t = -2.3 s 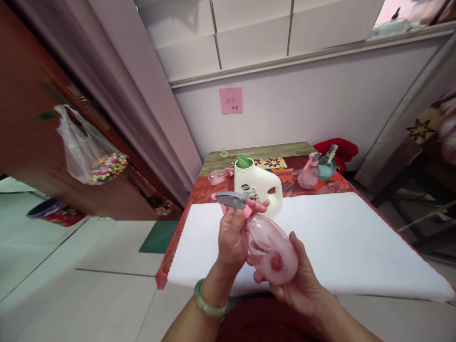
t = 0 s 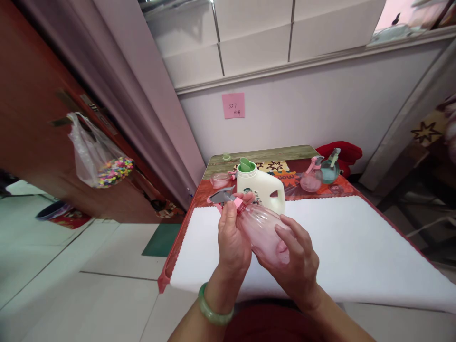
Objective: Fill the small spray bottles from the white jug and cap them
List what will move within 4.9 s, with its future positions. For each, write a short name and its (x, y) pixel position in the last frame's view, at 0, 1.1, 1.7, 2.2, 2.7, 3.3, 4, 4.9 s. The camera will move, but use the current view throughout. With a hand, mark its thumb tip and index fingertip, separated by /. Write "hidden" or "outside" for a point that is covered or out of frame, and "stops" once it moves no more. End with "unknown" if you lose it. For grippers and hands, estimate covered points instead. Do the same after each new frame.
pink spray bottle: (264, 234) (269, 232) (268, 231) (268, 236) (267, 239) (251, 239) (220, 200) (220, 186)
left hand: (229, 198)/(241, 196) (233, 197)/(244, 198) (236, 197)/(244, 200) (235, 200)/(248, 201) (231, 204)/(242, 202) (229, 222)/(242, 212) (223, 199)/(215, 193) unknown
right hand: (257, 243)/(278, 226) (262, 243)/(281, 219) (276, 239)/(267, 236) (262, 248)/(280, 227) (290, 224)/(257, 229) (255, 245)/(258, 231) (280, 251)/(283, 250) (277, 253)/(280, 251)

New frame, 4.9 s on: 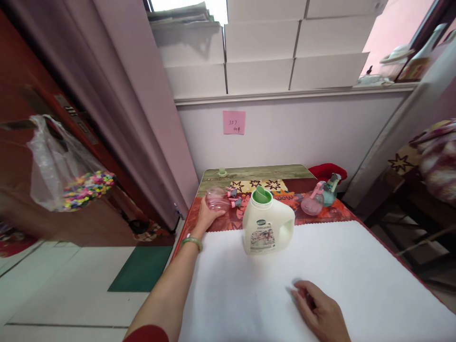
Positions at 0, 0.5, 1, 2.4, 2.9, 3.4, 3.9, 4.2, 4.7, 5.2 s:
pink spray bottle: (311, 205) (311, 205) (311, 205) (307, 241) (293, 225) (288, 230) (296, 228) (300, 217) (295, 201) (293, 195)
pink and grey spray head: (320, 188) (320, 188) (320, 188) (271, 177) (253, 182) (251, 181) (218, 172) (165, 181) (176, 204) (187, 207)

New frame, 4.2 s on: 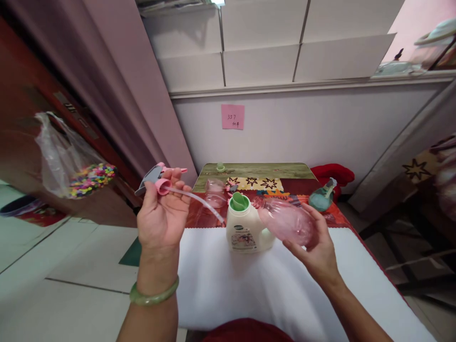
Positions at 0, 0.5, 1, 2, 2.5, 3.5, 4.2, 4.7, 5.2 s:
pink spray bottle: (287, 221) (283, 205) (280, 199) (278, 191) (270, 187) (254, 186) (280, 240) (268, 244) (261, 252)
pink and grey spray head: (155, 179) (168, 199) (179, 202) (184, 202) (185, 202) (187, 202) (174, 194) (202, 199) (218, 207)
left hand: (145, 178)/(166, 169) (162, 203)/(173, 196) (172, 208)/(179, 206) (178, 210)/(181, 210) (180, 211)/(181, 206) (183, 211)/(184, 208) (164, 204)/(169, 192) (188, 209)/(195, 207) (203, 223)/(212, 216)
right hand: (282, 237)/(303, 208) (279, 222)/(292, 190) (280, 217)/(284, 183) (281, 206)/(271, 171) (276, 195)/(251, 168) (256, 194)/(223, 182) (272, 263)/(285, 222) (254, 270)/(275, 232) (243, 275)/(272, 248)

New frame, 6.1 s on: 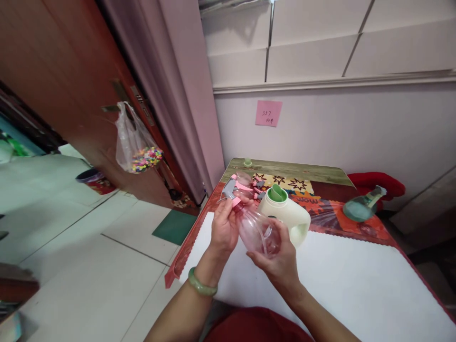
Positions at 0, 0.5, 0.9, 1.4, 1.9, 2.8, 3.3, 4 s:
pink spray bottle: (259, 233) (248, 243) (248, 244) (251, 252) (249, 252) (245, 253) (241, 254) (221, 219)
pink and grey spray head: (232, 190) (225, 200) (224, 201) (228, 204) (226, 204) (222, 208) (221, 210) (227, 193)
left hand: (232, 197)/(240, 198) (230, 207)/(234, 210) (226, 208)/(235, 210) (227, 211)/(245, 214) (227, 217)/(237, 216) (222, 218)/(232, 216) (221, 218)/(230, 219) (230, 227)/(218, 211)
right hand: (247, 249)/(267, 221) (273, 229)/(247, 233) (237, 259)/(263, 232) (237, 267)/(267, 238) (276, 240)/(244, 245) (238, 276)/(262, 235) (245, 261)/(250, 241) (250, 255)/(247, 252)

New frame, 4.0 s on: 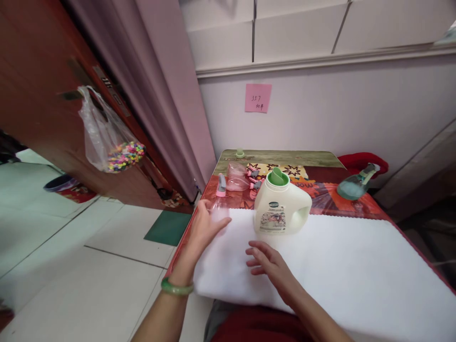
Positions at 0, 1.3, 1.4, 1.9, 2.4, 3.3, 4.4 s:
pink spray bottle: (218, 213) (234, 191) stops
green spray bottle: (351, 188) (356, 181) (355, 181) (367, 181) (332, 285) (310, 280) (326, 249)
green and grey spray head: (370, 171) (373, 165) (371, 166) (422, 153) (320, 217) (311, 225) (183, 177)
left hand: (229, 220)/(213, 205) (235, 197)/(236, 180) (233, 197)/(225, 181) (230, 197)/(216, 187) (301, 216)/(311, 222) (288, 216)/(301, 221) (177, 184)/(189, 179)
right hand: (253, 246)/(249, 243) (343, 184)/(373, 186) (339, 181)/(371, 183) (350, 186)/(380, 174) (351, 266)/(290, 245) (317, 246)/(270, 265) (312, 264)/(337, 237)

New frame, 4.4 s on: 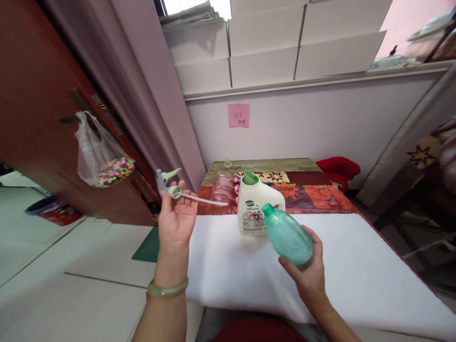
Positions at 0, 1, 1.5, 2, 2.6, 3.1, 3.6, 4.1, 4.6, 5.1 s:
green spray bottle: (288, 237) (284, 179) (283, 174) (281, 171) (278, 166) (275, 162) (266, 157) (251, 150) stops
green and grey spray head: (166, 183) (203, 226) stops
left hand: (161, 191)/(172, 186) (204, 231)/(203, 225) stops
right hand: (280, 252)/(303, 228) (290, 194)/(290, 163) (291, 188)/(286, 156) (290, 186)/(283, 155) (288, 181)/(278, 148) (285, 178)/(271, 146) (277, 168)/(260, 139) (260, 160)/(237, 135) stops

